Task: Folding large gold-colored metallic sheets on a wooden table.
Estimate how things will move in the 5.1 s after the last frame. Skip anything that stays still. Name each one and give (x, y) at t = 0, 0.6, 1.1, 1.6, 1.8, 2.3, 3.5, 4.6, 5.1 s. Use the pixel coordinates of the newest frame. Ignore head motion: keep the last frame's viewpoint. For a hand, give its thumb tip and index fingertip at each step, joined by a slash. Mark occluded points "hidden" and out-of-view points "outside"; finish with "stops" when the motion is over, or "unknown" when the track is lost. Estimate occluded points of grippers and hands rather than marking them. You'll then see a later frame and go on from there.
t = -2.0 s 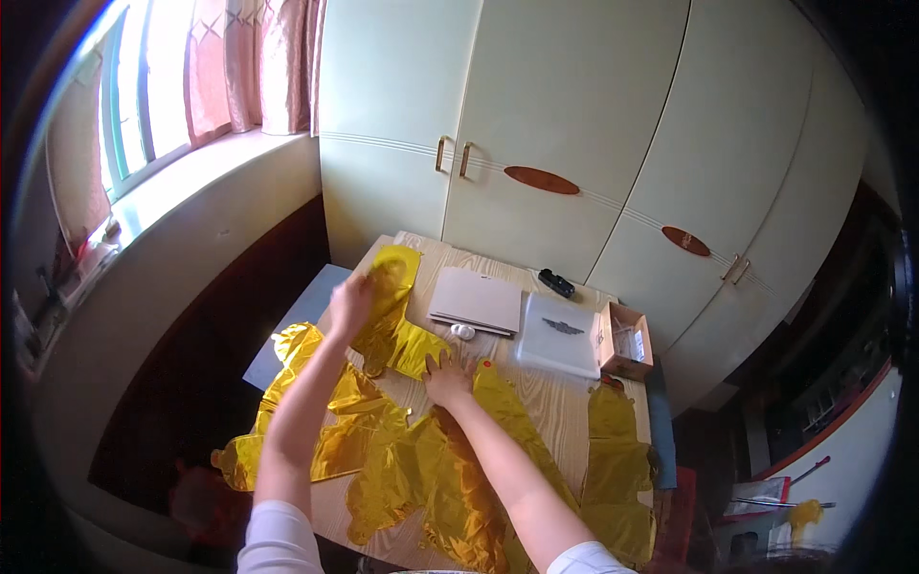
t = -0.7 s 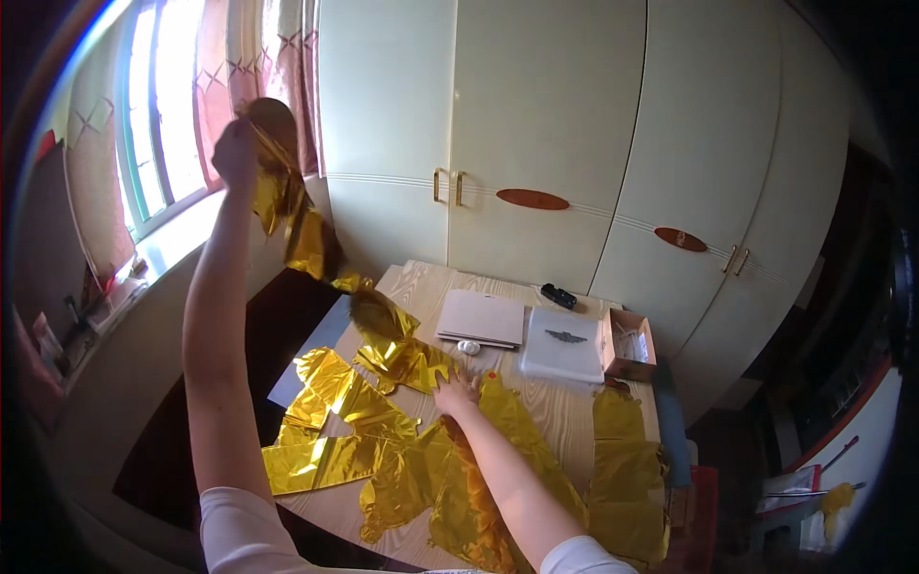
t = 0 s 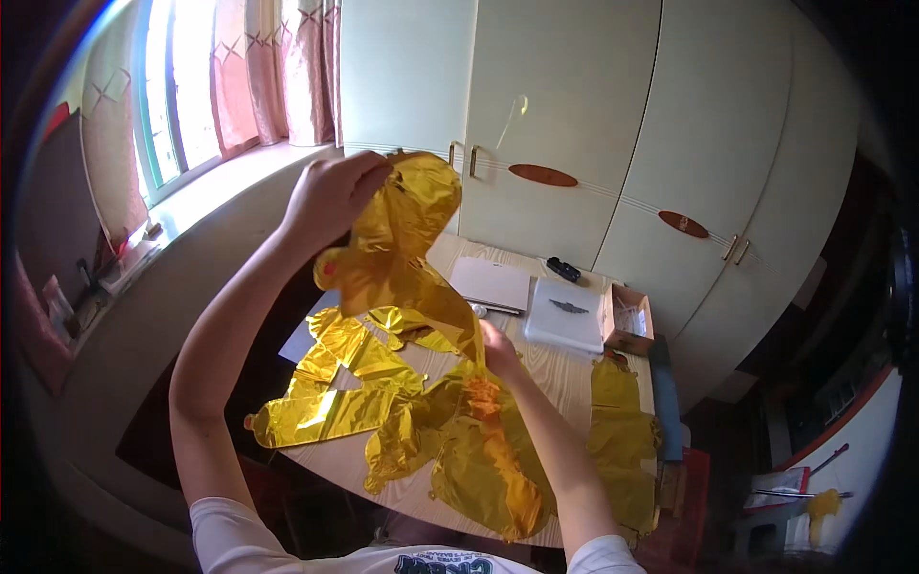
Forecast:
long gold foil balloon sheet: (406, 265) (472, 434) (486, 450) (489, 447) stops
left hand: (399, 169)/(395, 165) (498, 520)/(515, 508) (513, 493)/(521, 466) (489, 456)/(497, 417) unknown
right hand: (488, 332)/(490, 317) (560, 470)/(520, 466) (536, 498)/(535, 476) (539, 487)/(538, 470) (547, 483)/(545, 466) (542, 459)/(542, 441) (525, 443)/(526, 424) stops

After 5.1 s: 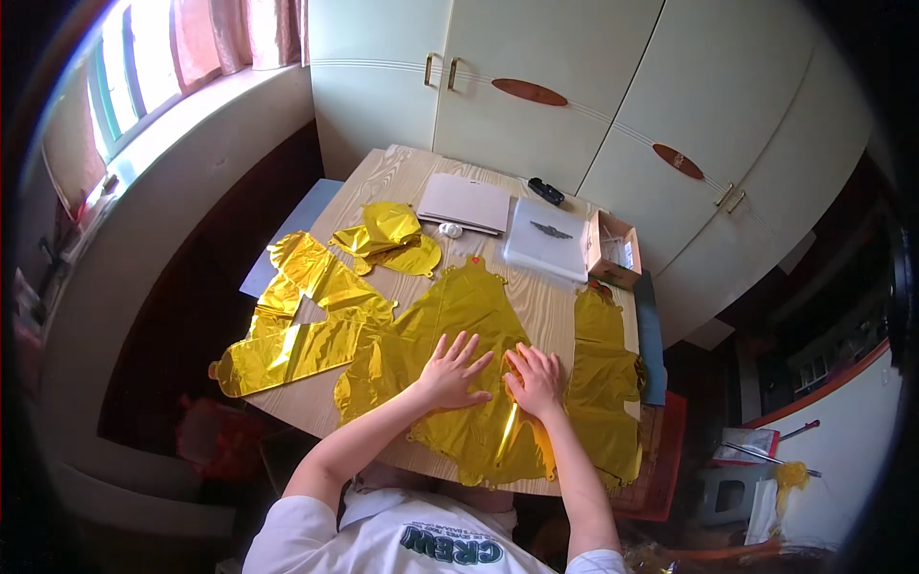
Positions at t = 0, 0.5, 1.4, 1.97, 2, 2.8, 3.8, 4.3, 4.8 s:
right hand: (508, 376)/(511, 352) (509, 375)/(511, 352) (509, 354)/(523, 335) (509, 391)/(512, 377) (508, 390)/(512, 377) (525, 355)/(524, 344) (481, 384)/(487, 353) stops

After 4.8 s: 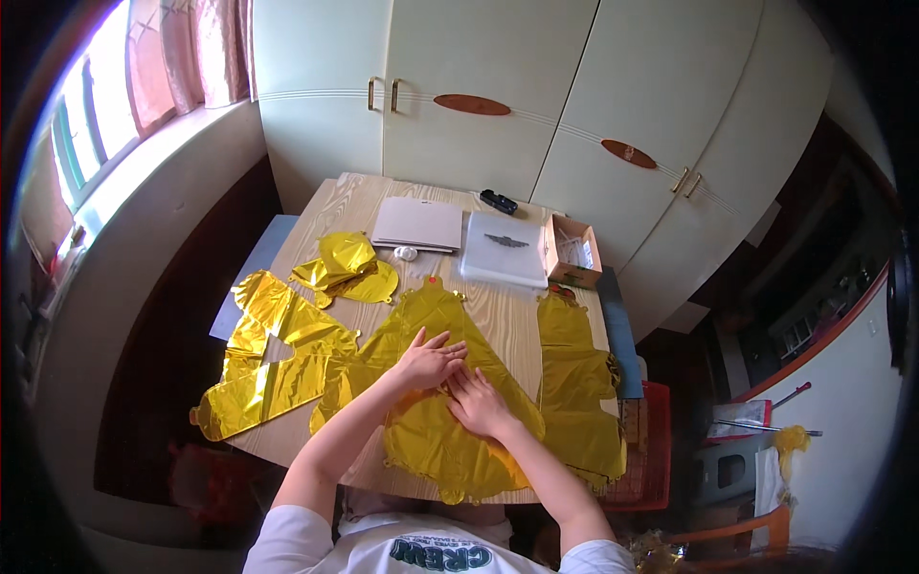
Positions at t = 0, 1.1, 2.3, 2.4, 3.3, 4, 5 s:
left hand: (459, 366)/(465, 349) (462, 383)/(465, 346) (459, 422)/(471, 366) (459, 422)/(471, 366) unknown
right hand: (449, 402)/(450, 374) (460, 427)/(456, 403) (520, 469)/(537, 470) (516, 474)/(529, 478) (407, 468)/(409, 462) (405, 473)/(404, 467) (457, 481)/(467, 421)

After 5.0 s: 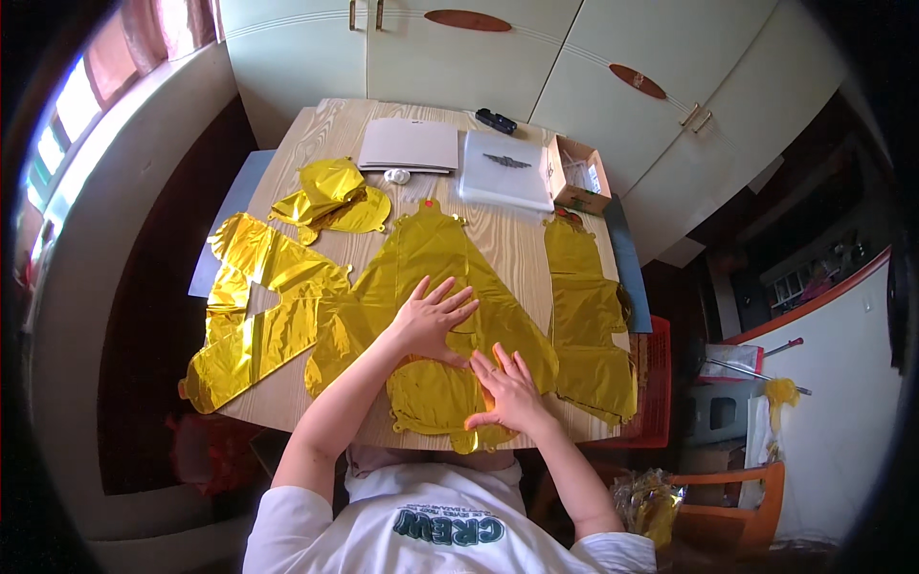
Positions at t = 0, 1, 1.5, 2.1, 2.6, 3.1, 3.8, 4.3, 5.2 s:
right hand: (467, 426)/(474, 359) (502, 413)/(521, 399) (452, 414)/(462, 411) (426, 437)/(434, 418) (449, 422)/(452, 407) (468, 419)/(473, 369) (474, 452)/(472, 375) (489, 480)/(471, 424) (507, 330)/(526, 306)

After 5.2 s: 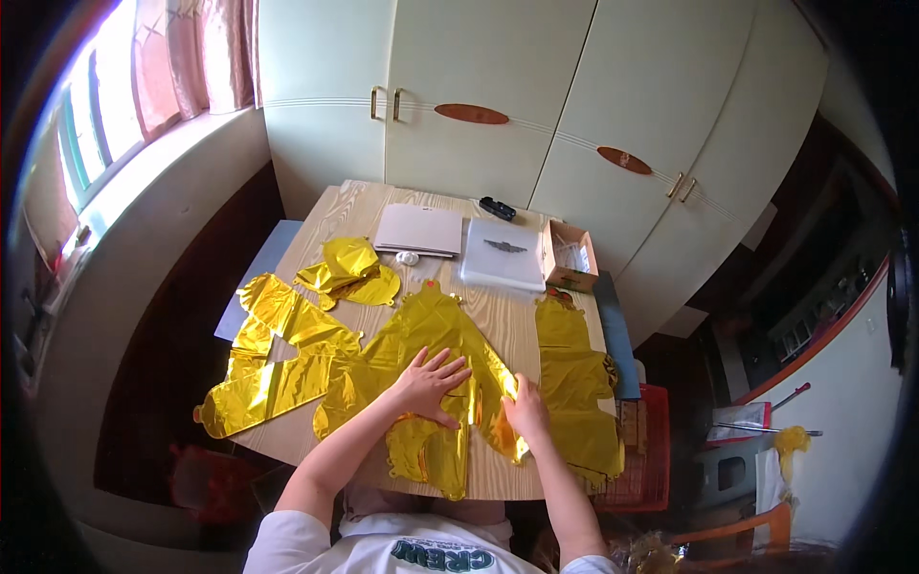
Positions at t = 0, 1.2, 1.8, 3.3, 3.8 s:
large triangular gold foil balloon sheet: (471, 370) (470, 377) (432, 386) (420, 384) (424, 383)
right hand: (499, 397)/(517, 375) (525, 437)/(540, 412) (428, 438)/(432, 424) (485, 438)/(472, 426) (485, 443)/(474, 433)

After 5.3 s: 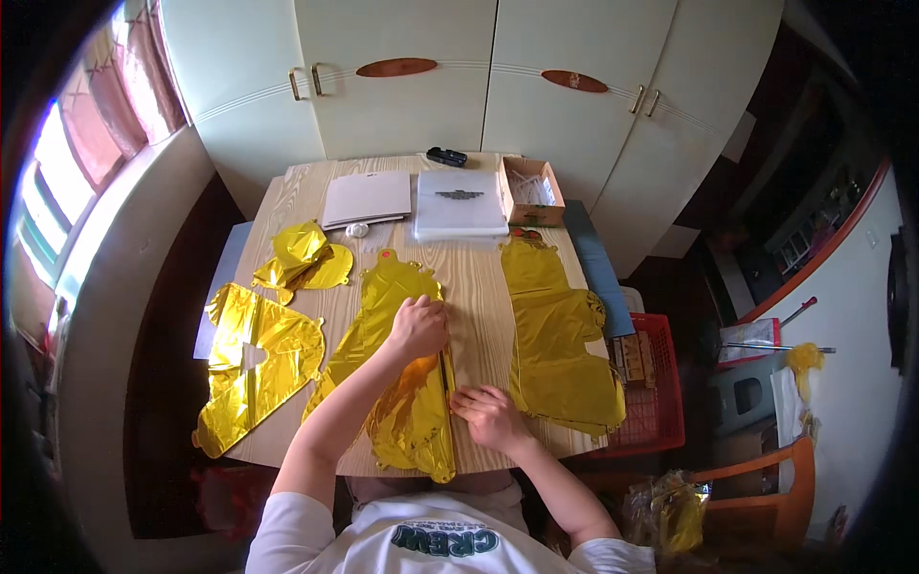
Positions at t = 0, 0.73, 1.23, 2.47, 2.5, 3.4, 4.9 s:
left hand: (443, 328)/(439, 322) (443, 342)/(439, 306) (444, 370)/(439, 328) (444, 380)/(434, 329) (443, 379)/(434, 330) (448, 394)/(444, 386) (441, 319)/(435, 312)

